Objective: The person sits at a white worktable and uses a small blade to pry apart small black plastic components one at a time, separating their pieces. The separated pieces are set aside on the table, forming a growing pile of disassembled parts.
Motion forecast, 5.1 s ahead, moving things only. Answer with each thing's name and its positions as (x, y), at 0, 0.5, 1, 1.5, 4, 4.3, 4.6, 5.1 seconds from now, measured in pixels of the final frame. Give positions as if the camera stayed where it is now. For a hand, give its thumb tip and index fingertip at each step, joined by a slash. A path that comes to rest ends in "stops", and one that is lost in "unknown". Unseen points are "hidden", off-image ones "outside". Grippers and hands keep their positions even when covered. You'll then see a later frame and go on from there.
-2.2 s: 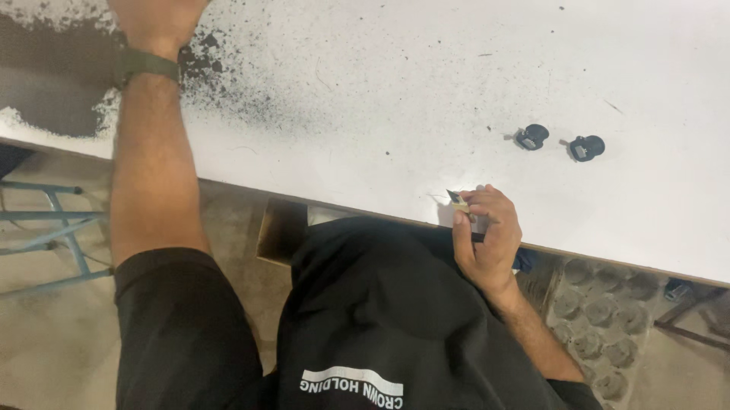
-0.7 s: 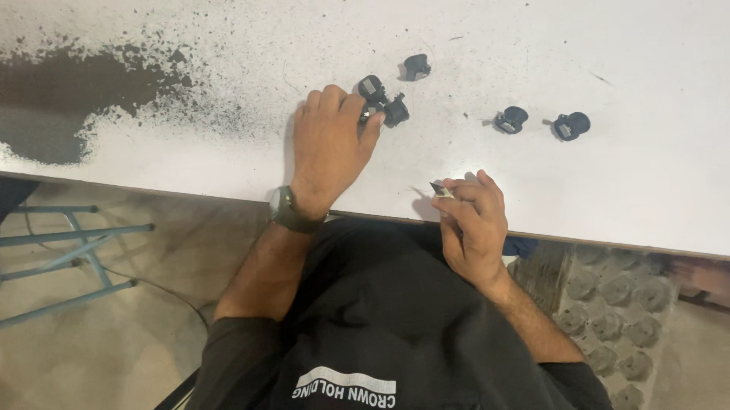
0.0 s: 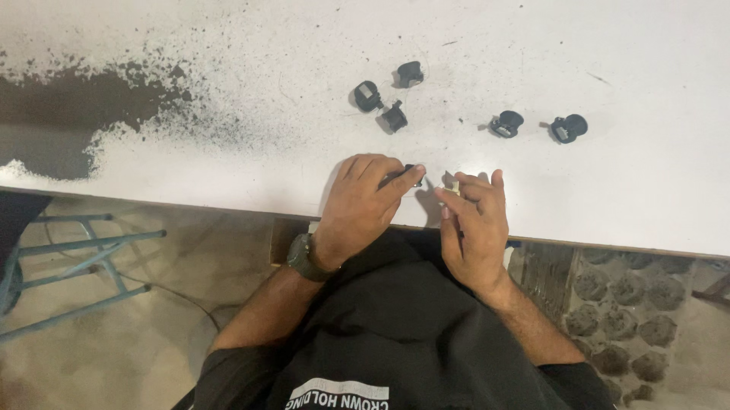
small blade with taped handle: (453, 187) (463, 173) (464, 165) stops
left hand: (400, 188)/(421, 169) (403, 187)/(412, 164) (357, 166)/(351, 143) (284, 146)/(274, 134) unknown
right hand: (448, 210)/(439, 192) (445, 196)/(447, 171) (493, 192)/(511, 160) (516, 261)/(509, 270) (500, 170)/(487, 184) (507, 221)/(493, 236) (519, 244)/(502, 252) (521, 291)/(521, 296)

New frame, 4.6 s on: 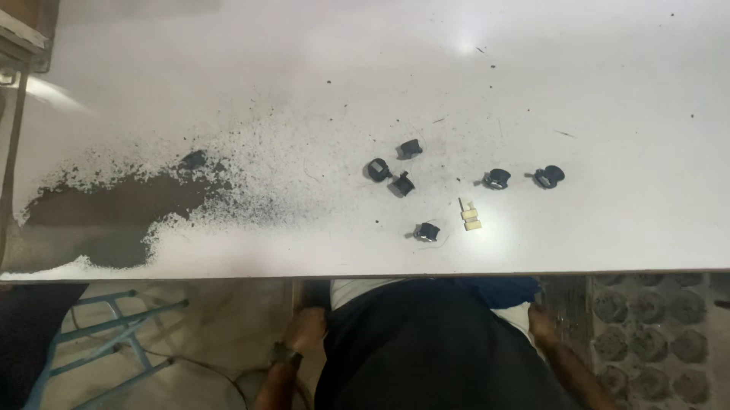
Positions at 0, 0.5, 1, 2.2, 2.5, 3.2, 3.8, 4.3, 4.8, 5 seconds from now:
small blade with taped handle: (470, 215) (470, 215) (470, 214) (454, 229) (463, 236) (446, 256) (444, 258) stops
left hand: (340, 317)/(334, 329) (425, 284)/(420, 268) (422, 247)/(429, 230) (419, 256)/(418, 246) (429, 259)/(421, 242) (424, 254)/(426, 245) (430, 262)/(431, 250) (422, 255)/(422, 248) (425, 255)/(423, 245) (425, 255)/(425, 242)
right hand: (533, 278)/(518, 287) (544, 324)/(544, 329) (467, 229)/(485, 216) (433, 253)/(448, 232) (450, 255)/(453, 242) (445, 263)/(450, 258) (444, 264)/(447, 257) (445, 264)/(449, 259) stops

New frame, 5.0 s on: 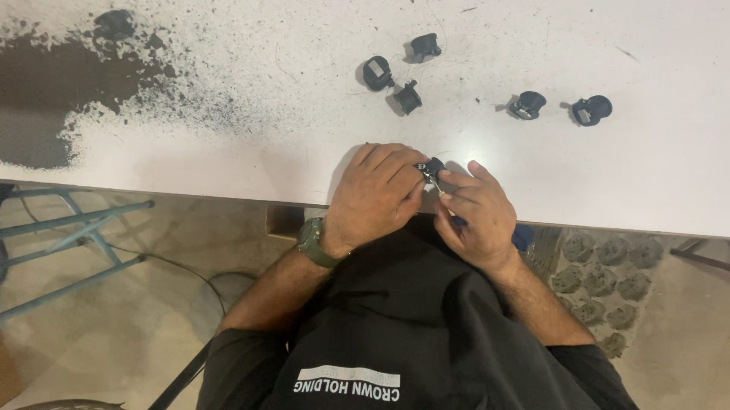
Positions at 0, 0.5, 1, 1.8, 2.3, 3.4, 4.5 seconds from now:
small blade with taped handle: (441, 194) (441, 194) (440, 191) (466, 177) (451, 151) (455, 163) (452, 165)
left hand: (419, 186)/(421, 171) (420, 187)/(421, 172) (416, 185)/(415, 180) (413, 182)/(411, 175) (418, 181)/(433, 154) (410, 189)/(415, 182) (404, 182)/(407, 178)
right hand: (439, 199)/(446, 199) (439, 198)/(447, 200) (438, 194)/(445, 197) (465, 191)/(457, 186) (434, 191)/(445, 160) (432, 194)/(448, 174) (431, 196)/(444, 175)

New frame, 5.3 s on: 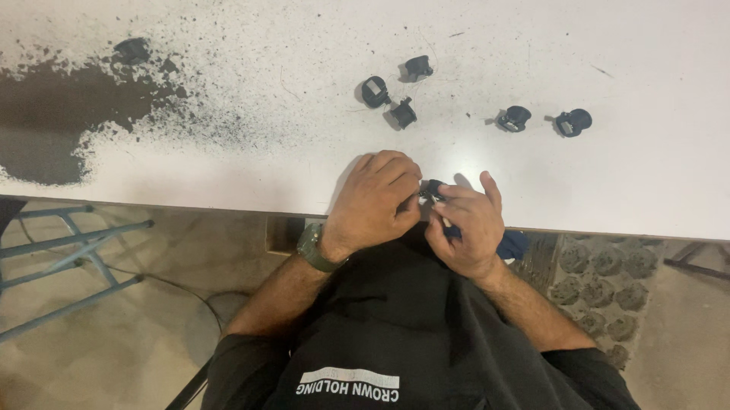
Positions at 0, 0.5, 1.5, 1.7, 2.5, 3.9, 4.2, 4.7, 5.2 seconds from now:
small blade with taped handle: (438, 205) (436, 211) (435, 209) (434, 207) (496, 165) (430, 155) (449, 166) (451, 190) (441, 208)
black plastic spool component: (433, 189) (433, 191) (433, 192) (434, 191) (505, 129) stops
black plastic spool component: (403, 113) (403, 113) (403, 113) (403, 113) (403, 113) (413, 182) (426, 180) stops
left hand: (411, 199)/(413, 189) (413, 203)/(410, 194) (413, 205)/(412, 201) (412, 206)/(411, 200) (428, 145)/(384, 121) (418, 199)/(418, 165) (416, 199)/(419, 189) (414, 197)/(416, 184) (413, 198)/(414, 186)
right hand: (436, 211)/(442, 207) (439, 219)/(446, 217) (433, 214)/(437, 212) (434, 215)/(438, 212) (494, 180)/(498, 176) (419, 194)/(426, 165) (427, 196)/(442, 180) (445, 202)/(453, 195) (435, 206)/(441, 198)

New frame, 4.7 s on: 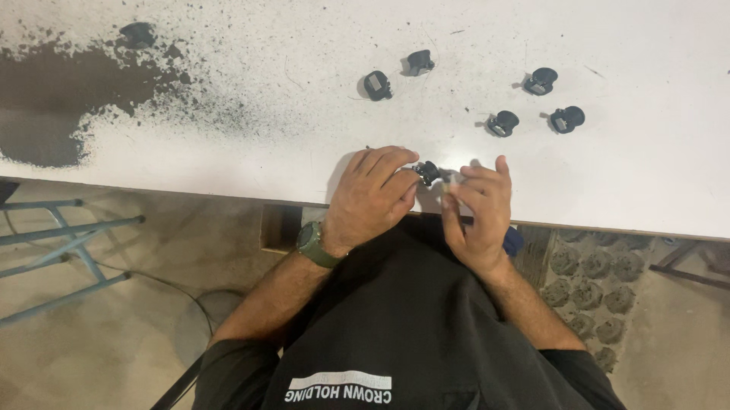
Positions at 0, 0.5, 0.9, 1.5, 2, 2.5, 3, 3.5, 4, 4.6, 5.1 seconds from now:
small blade with taped handle: (449, 182) (439, 200) (434, 202) (435, 209) (430, 197) (433, 198) (460, 151) (439, 152) (436, 158) stops
left hand: (413, 188)/(416, 175) (412, 189)/(414, 176) (418, 192)/(420, 182) (410, 190)/(410, 178) (410, 188)/(413, 176) (409, 185)/(415, 174) (399, 171)/(395, 165) (407, 178)/(405, 170) (411, 186)/(412, 175) (409, 191)/(410, 184) (402, 184)/(400, 177)
right hand: (443, 195)/(451, 187) (433, 199)/(439, 190) (428, 200)/(434, 193) (430, 206)/(438, 206) (428, 200)/(434, 199) (428, 199)/(429, 193) (452, 182)/(448, 165) (423, 190)/(432, 162) (421, 193)/(430, 168) stops

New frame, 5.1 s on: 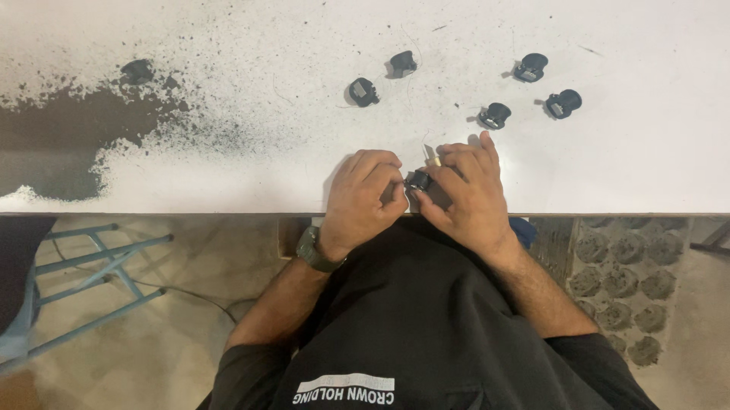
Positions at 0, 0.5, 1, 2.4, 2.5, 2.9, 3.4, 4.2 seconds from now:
small blade with taped handle: (432, 158) (442, 182) (431, 207) (455, 164) (455, 162) (438, 154) (444, 164) (448, 161)
black plastic spool component: (417, 180) (421, 177) (420, 178) (511, 128) stops
black plastic spool component: (363, 92) (363, 92) (363, 92) (363, 92) (367, 97) (402, 176) (425, 180) (426, 178)
left hand: (398, 186)/(395, 180) (401, 185)/(393, 184) (403, 186)/(394, 184) (378, 97)/(358, 67) (380, 99)/(370, 80) (407, 176)/(408, 144) (420, 198)/(430, 176) (413, 194)/(414, 187)
right hand: (422, 196)/(427, 170) (430, 198)/(435, 187) (425, 203)/(429, 198) (459, 185)/(447, 176) (458, 182)/(446, 173) (422, 197)/(427, 165) (425, 195)/(439, 176) (424, 193)/(441, 171)

